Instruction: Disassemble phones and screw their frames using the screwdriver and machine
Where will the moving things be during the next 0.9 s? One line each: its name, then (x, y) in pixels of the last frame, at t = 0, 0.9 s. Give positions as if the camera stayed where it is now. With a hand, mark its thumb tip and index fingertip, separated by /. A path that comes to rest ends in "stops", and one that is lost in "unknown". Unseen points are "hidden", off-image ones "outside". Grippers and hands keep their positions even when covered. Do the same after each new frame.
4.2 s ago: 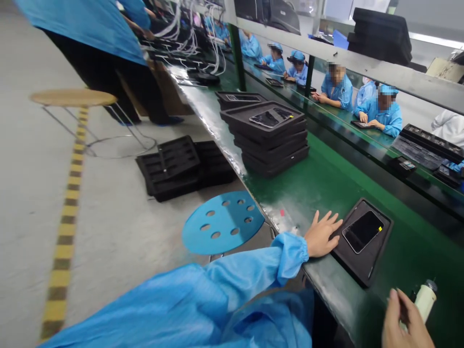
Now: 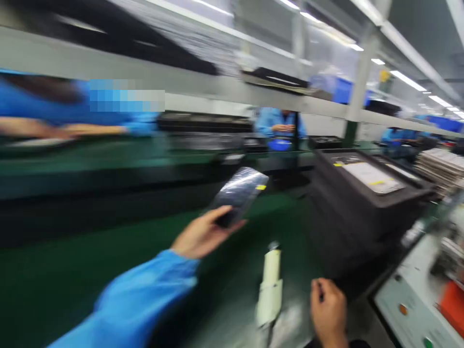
right hand: (317, 285)/(313, 287) outside

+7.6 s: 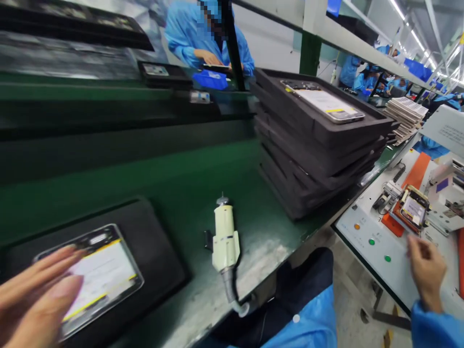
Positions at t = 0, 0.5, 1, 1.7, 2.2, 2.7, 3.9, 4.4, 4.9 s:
white electric screwdriver: (225, 237) (225, 237) (225, 237) (226, 256) hidden outside hidden outside outside
black foam tray: hidden (74, 298) (55, 315) hidden hidden hidden hidden hidden hidden

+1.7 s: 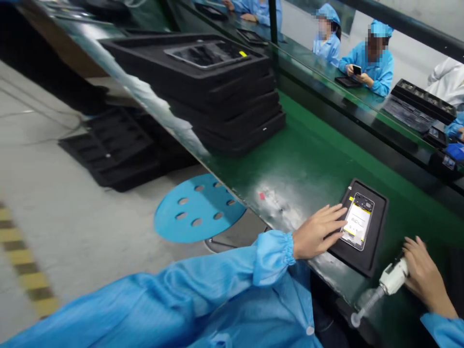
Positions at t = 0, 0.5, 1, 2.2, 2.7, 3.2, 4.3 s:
white electric screwdriver: (395, 276) (420, 259) (401, 235) (386, 223) (394, 224) (407, 244) (417, 254)
left hand: (341, 234)/(349, 224) (423, 265)/(447, 227) (360, 235)/(362, 224) (409, 241)/(401, 198) (414, 244)/(408, 208) (345, 196)/(346, 183) (377, 230)/(365, 211)

